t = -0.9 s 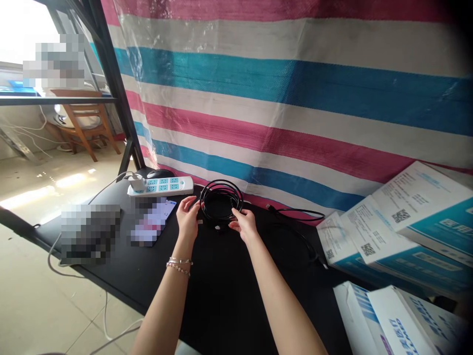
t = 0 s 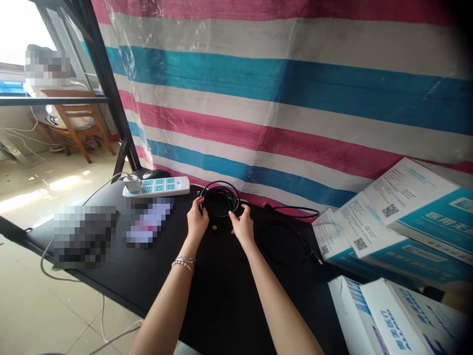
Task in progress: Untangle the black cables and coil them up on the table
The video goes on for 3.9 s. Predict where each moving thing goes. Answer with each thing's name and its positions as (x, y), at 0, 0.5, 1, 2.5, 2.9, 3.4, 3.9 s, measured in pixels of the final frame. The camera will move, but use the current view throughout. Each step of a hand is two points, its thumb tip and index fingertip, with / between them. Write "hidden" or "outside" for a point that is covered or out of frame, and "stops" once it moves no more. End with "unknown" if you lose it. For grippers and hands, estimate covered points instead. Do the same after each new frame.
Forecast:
loosely looped black cable: (288, 234) (288, 234) (288, 234) (288, 234) (287, 239) (289, 241) (301, 230)
left hand: (206, 210)/(205, 198) (206, 214)/(203, 196) (205, 213)/(203, 195) (213, 208)/(208, 200) (224, 218)/(232, 208) (226, 222)/(231, 212) (236, 221)/(239, 209)
right hand: (231, 212)/(238, 206) (232, 210)/(235, 208) (237, 209)/(234, 218) (297, 212)/(299, 204) (284, 230)/(286, 231) (277, 260)/(272, 254) (280, 240)/(275, 239)

